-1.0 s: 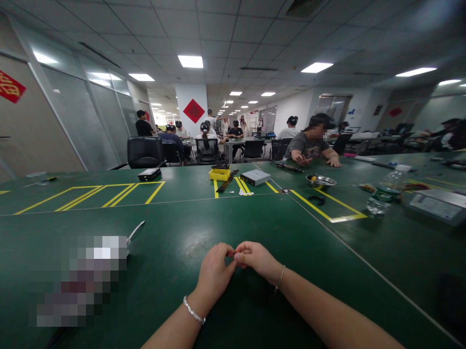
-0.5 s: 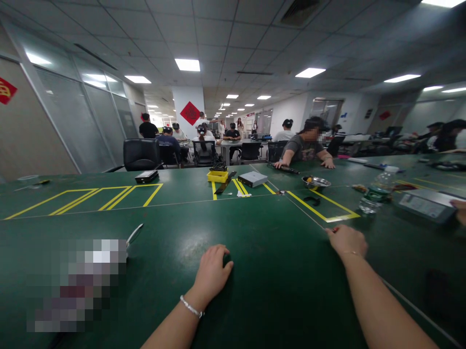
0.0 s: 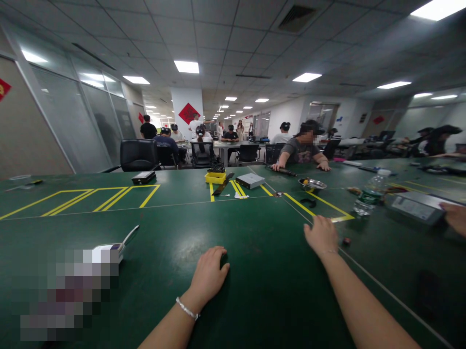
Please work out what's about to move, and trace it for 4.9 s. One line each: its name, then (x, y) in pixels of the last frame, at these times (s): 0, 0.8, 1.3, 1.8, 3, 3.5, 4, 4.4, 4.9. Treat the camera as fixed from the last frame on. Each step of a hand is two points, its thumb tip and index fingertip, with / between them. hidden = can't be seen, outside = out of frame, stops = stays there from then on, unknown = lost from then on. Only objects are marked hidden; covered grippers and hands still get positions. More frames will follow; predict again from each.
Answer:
small orange-red plastic cap: (348, 240) hidden hidden hidden hidden (280, 230) (232, 249) (228, 253) (228, 254)
small silver metal part: (346, 242) hidden hidden hidden hidden hidden hidden (222, 251) (222, 254)
right hand: (305, 225)/(311, 219) (330, 234)/(340, 235) (343, 238)/(346, 238) (315, 227)/(311, 227) (328, 239)/(326, 238) (281, 226)/(278, 223) (236, 245)/(235, 242) (231, 255)/(230, 248) (232, 248)/(229, 249)

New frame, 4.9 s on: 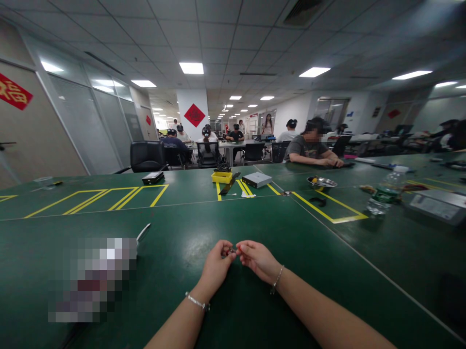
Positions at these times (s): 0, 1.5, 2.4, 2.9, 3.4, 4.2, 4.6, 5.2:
small silver metal part: (230, 252) (230, 252) (224, 244) (235, 251) hidden hidden hidden hidden
left hand: (234, 255)/(234, 249) (234, 257)/(232, 254) (227, 245)/(228, 244) (235, 252)/(238, 251) (237, 253)/(239, 251) (235, 253)/(238, 251) (239, 252)/(242, 250) (233, 258)/(233, 249)
right hand: (241, 246)/(238, 247) (240, 248)/(239, 246) (244, 240)/(240, 248) (240, 244)/(239, 246) (237, 249)/(236, 249) (235, 261)/(232, 253) (239, 258)/(237, 256) (331, 230)/(333, 230)

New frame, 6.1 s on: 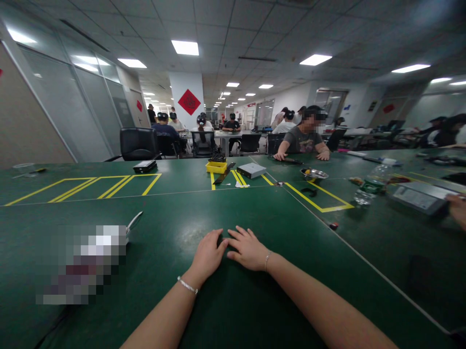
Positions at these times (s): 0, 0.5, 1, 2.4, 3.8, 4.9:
small orange-red plastic cap: (335, 225) hidden hidden hidden (237, 236) (233, 236)
small silver metal part: (332, 226) hidden hidden (222, 239) (227, 237) (229, 240)
left hand: (226, 240)/(224, 230) (227, 242)/(225, 232) (227, 244)/(229, 240) (227, 242)/(227, 238) (228, 239)/(226, 238) (231, 242)/(230, 242)
right hand: (228, 254)/(223, 239) (324, 219)/(338, 220) (332, 222)/(336, 223) (332, 227)/(333, 227) (237, 231)/(235, 235) (233, 234)/(231, 240)

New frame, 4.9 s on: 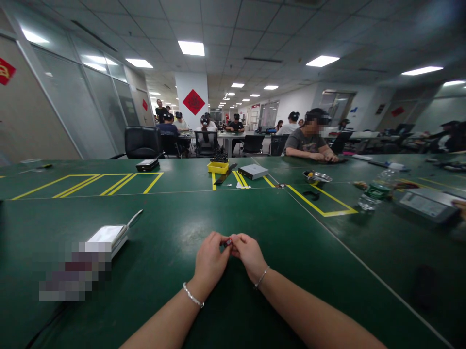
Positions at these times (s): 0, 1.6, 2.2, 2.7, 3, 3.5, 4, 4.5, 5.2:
small orange-red plastic cap: (231, 238) hidden (344, 231) (344, 231) (344, 231) (344, 231) (344, 231) (311, 228) (267, 224)
small silver metal part: (227, 242) hidden (345, 233) hidden hidden hidden hidden (224, 239) (224, 240)
left hand: (229, 244)/(228, 245) (226, 244)/(225, 236) (235, 261)/(234, 236) (237, 262)/(236, 241) (237, 262)/(236, 242) (236, 260)/(235, 241) (230, 249)/(233, 245) (226, 242)/(227, 234) (225, 241)/(228, 235)
right hand: (232, 236)/(230, 242) (342, 230)/(341, 229) (230, 250)/(225, 235) (332, 225)/(349, 225) (344, 230)/(346, 228) (315, 219)/(312, 215) (231, 245)/(228, 234) (326, 226)/(328, 223) (266, 217)/(263, 221)

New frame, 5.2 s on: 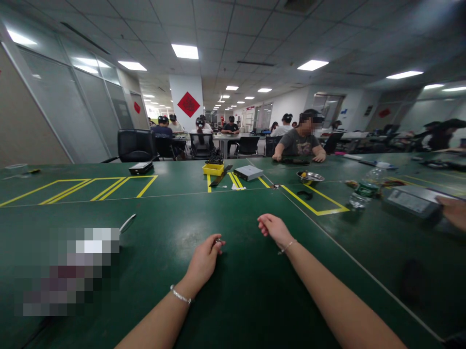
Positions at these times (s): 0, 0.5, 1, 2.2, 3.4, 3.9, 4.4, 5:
small orange-red plastic cap: (261, 224) (233, 239) (228, 240) (222, 239) (221, 239) hidden hidden (337, 230)
small silver metal part: (219, 242) (220, 247) (225, 245) (222, 244) (220, 244) (265, 215) (297, 224) (338, 235)
left hand: (220, 243)/(223, 236) (223, 249)/(224, 246) (226, 248)/(226, 244) (224, 246)/(223, 245) (224, 245)/(222, 242) (228, 254)/(226, 239) stops
right hand: (261, 217)/(258, 222) (236, 235)/(231, 240) (230, 239)/(228, 238) (227, 240)/(221, 241) (227, 240)/(220, 242) (268, 214)/(266, 215) (341, 229)/(340, 227) (241, 242)/(238, 231)

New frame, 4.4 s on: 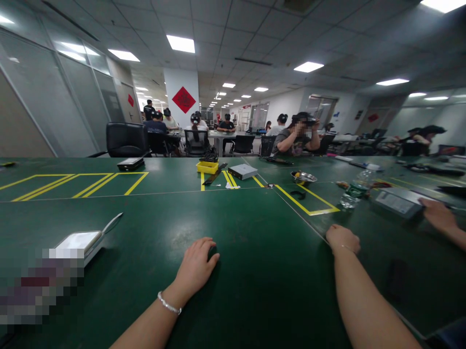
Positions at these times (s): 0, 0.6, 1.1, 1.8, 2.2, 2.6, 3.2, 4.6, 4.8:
small orange-red plastic cap: hidden (328, 230) (328, 230) (328, 230) (328, 230) (296, 229) (247, 227) (221, 242) (220, 242)
small silver metal part: (291, 224) (329, 235) hidden hidden hidden (211, 244) hidden (217, 247) hidden
right hand: (331, 228)/(330, 227) (233, 242)/(230, 231) (325, 226)/(332, 226) (283, 217)/(281, 218) (225, 241)/(223, 235) (319, 224)/(330, 226) (247, 228)/(248, 224) (224, 242)/(221, 241) (222, 242)/(219, 239)

